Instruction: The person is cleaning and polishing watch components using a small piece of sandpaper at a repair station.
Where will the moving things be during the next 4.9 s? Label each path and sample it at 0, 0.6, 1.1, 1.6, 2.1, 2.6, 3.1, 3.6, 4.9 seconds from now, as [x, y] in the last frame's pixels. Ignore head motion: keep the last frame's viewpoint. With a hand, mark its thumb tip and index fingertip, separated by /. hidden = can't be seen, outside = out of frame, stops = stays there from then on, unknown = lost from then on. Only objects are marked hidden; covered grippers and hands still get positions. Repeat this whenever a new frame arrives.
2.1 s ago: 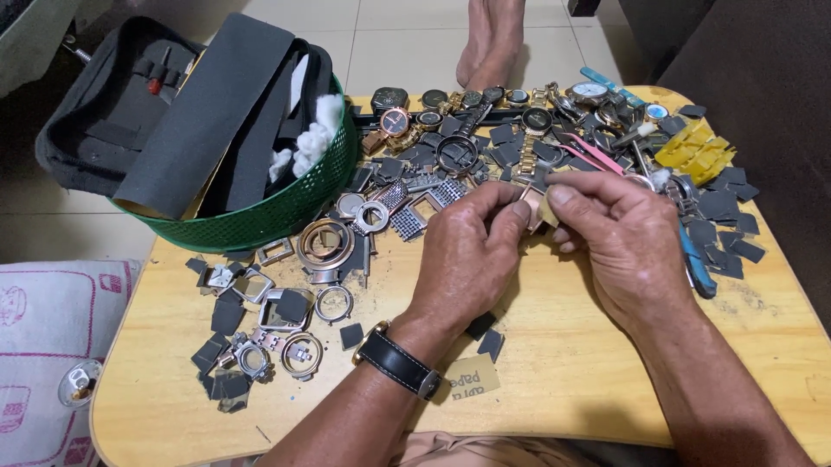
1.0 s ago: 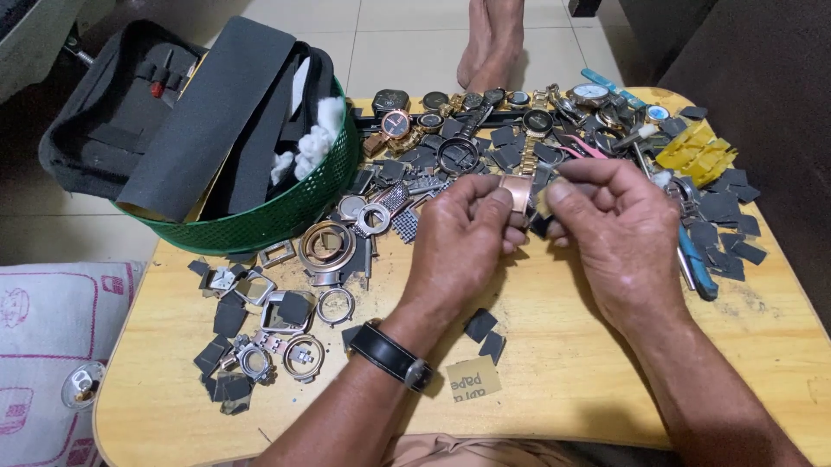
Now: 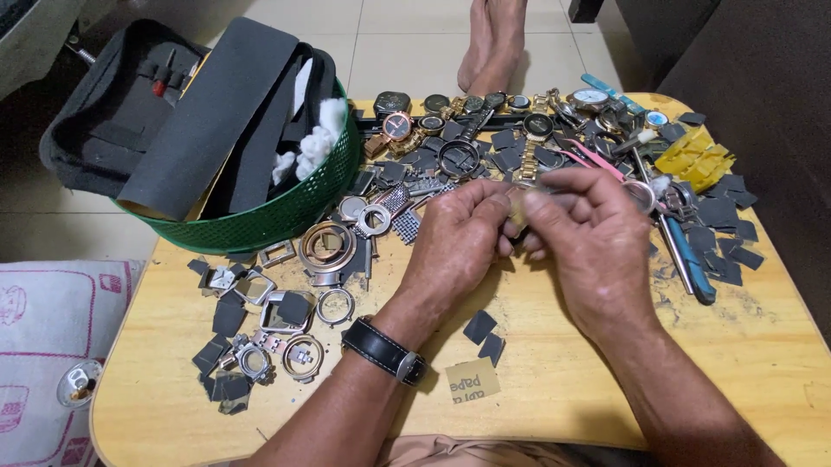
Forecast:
rectangular metal watch case: [514, 217] [524, 206] [522, 212] [522, 205] [516, 198] [521, 210] stops
small folded sandpaper piece: [518, 208] [540, 209] [530, 218] [531, 217] [524, 227] [534, 227] [534, 222] [540, 215] [541, 217]
left hand: [509, 203]/[524, 201] [510, 201]/[526, 192] [514, 204]/[522, 203] [512, 206]/[516, 209] [513, 212]/[509, 178] [508, 206]/[515, 183] [519, 211]/[511, 213] [522, 220]/[511, 185] [513, 215]/[516, 178]
right hand: [534, 208]/[546, 175] [552, 197]/[550, 180] [543, 206]/[548, 179] [544, 203]/[559, 179] [532, 218]/[542, 183] [546, 210]/[547, 180] [549, 206]/[550, 180] [548, 202]/[557, 183] [554, 205]/[556, 183]

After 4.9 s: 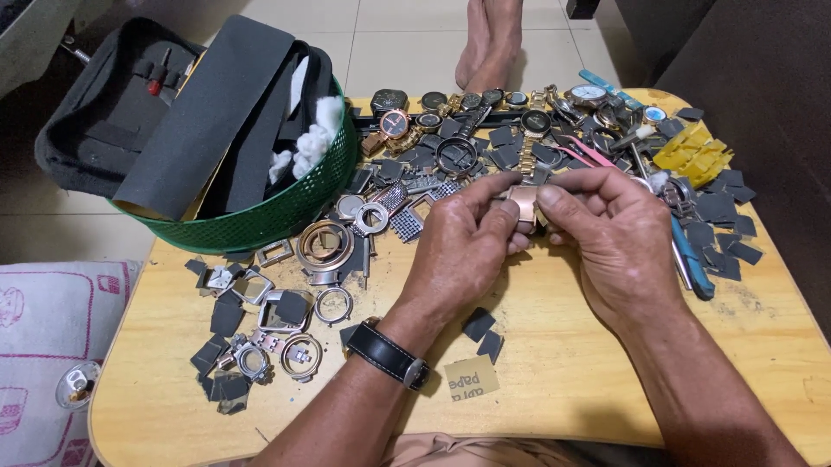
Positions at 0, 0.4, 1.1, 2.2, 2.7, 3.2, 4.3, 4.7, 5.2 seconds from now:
rectangular metal watch case: [522, 205] [522, 207] [523, 207] [525, 220] [530, 225] [534, 225] [535, 225] [528, 219] [519, 211]
small folded sandpaper piece: [540, 213] [527, 213] [527, 207] [525, 207] [533, 208] [535, 206] [541, 210] [526, 195] [525, 205]
left hand: [512, 211]/[515, 174] [516, 213]/[520, 175] [514, 214]/[519, 177] [521, 216]/[513, 182] [525, 220]/[515, 192] [530, 224]/[526, 197] [533, 226]/[551, 211] [533, 212]/[546, 193] [510, 210]/[509, 188]
right hand: [553, 200]/[556, 178] [538, 204]/[547, 181] [537, 212]/[548, 173] [539, 208]/[554, 186] [546, 208]/[562, 186] [548, 199]/[563, 182] [553, 193]/[561, 170] [536, 195]/[545, 178] [540, 205]/[552, 178]

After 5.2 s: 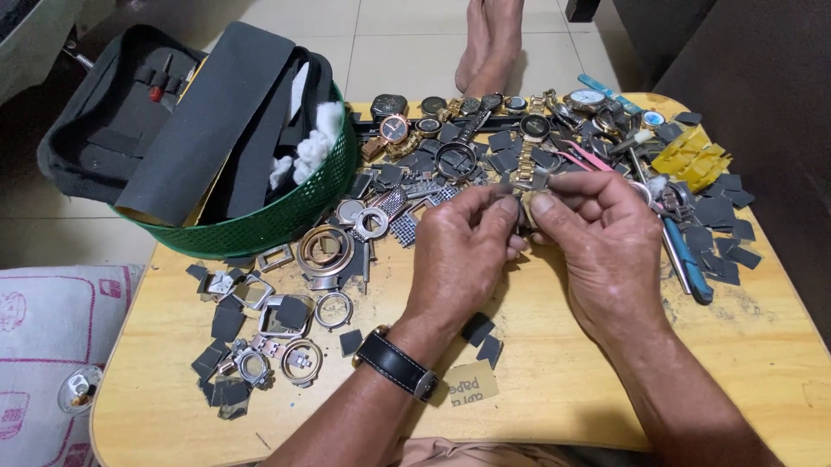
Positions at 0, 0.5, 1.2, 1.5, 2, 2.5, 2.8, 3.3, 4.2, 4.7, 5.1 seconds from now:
rectangular metal watch case: [522, 214] [527, 224] [520, 213] [522, 209] [527, 222] [523, 210] [523, 211] [518, 218] [517, 221] [528, 231] [520, 213]
small folded sandpaper piece: [528, 208] [530, 206] [527, 207] [526, 209] [530, 203] [528, 212] [541, 196] [527, 218] [522, 224] [530, 213] [535, 204]
left hand: [513, 213]/[512, 190] [515, 223]/[522, 214] [505, 213]/[513, 181] [508, 212]/[519, 193] [511, 216]/[527, 200] [506, 209]/[515, 190] [507, 207]/[519, 195] [501, 205]/[490, 177] [505, 211]/[492, 174] [512, 214]/[501, 180] [504, 210]/[516, 191]
right hand: [544, 208]/[556, 181] [539, 211]/[545, 184] [531, 218]/[545, 171] [527, 225]/[538, 176] [535, 209]/[539, 182] [531, 225]/[540, 177] [543, 206]/[546, 184] [530, 227]/[526, 190] [529, 222]/[526, 202] [538, 208]/[541, 188] [533, 215]/[534, 188]

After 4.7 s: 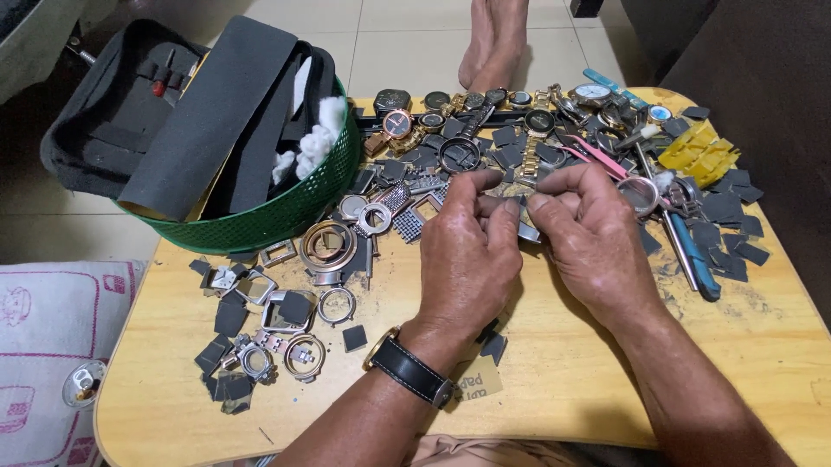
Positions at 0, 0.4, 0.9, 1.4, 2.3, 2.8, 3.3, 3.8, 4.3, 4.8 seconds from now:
rectangular metal watch case: [526, 228] [519, 211] [530, 218] [536, 220] [515, 208] [520, 215] [520, 212] [528, 221] stops
small folded sandpaper piece: [528, 210] [533, 201] [531, 196] [535, 192] [531, 213] [524, 211] [527, 221] [532, 203] [534, 209] [536, 212]
left hand: [510, 212]/[499, 177] [502, 207]/[514, 188] [512, 204]/[523, 187] [524, 218]/[530, 205] [505, 210]/[505, 187] [512, 213]/[509, 189] [508, 210]/[515, 194] [518, 209]/[521, 201] stops
right hand: [537, 205]/[539, 185] [531, 212]/[532, 185] [541, 203]/[542, 197] [542, 194]/[544, 205] [539, 206]/[541, 192] [534, 209]/[545, 206] [535, 219]/[548, 186] [538, 205]/[532, 192] [542, 204]/[541, 186] [543, 204]/[551, 179]

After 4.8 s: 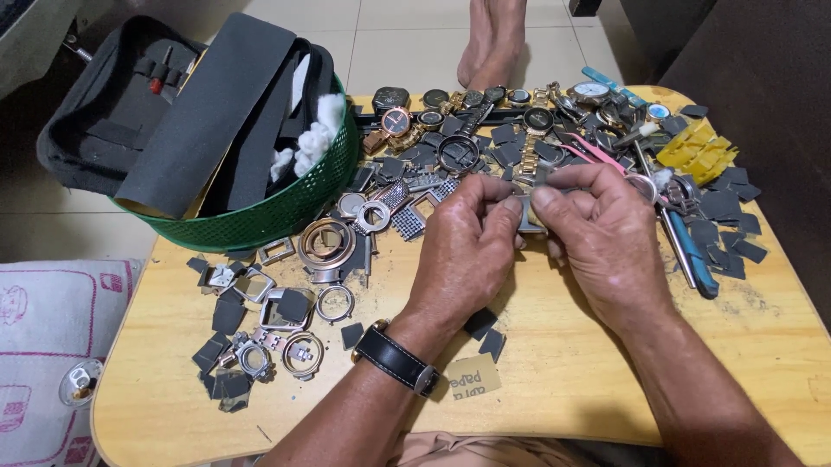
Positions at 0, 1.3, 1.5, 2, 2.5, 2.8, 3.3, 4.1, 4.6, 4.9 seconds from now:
small folded sandpaper piece: [535, 210] [535, 213] [537, 209] [534, 205] [529, 199] [530, 201] [532, 202] [531, 207] [532, 207] [539, 191]

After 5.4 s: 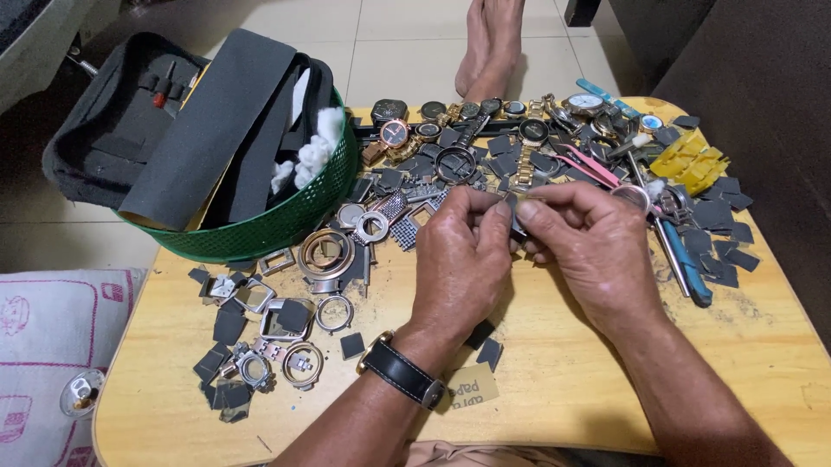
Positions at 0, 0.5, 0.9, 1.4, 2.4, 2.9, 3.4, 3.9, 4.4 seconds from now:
left hand: [506, 215]/[506, 213] [509, 224]/[511, 203] [513, 227]/[518, 223] [504, 223]/[508, 211] [509, 220]/[510, 209] [511, 220]/[516, 211] [497, 217]/[493, 203] [519, 228]/[519, 218] [506, 222]/[519, 203]
right hand: [529, 216]/[527, 199] [536, 215]/[534, 193] [535, 213]/[536, 195] [534, 218]/[541, 188] [533, 211]/[537, 199] [538, 211]/[538, 192] [541, 212]/[548, 200] [531, 215]/[537, 197] [530, 217]/[534, 204]

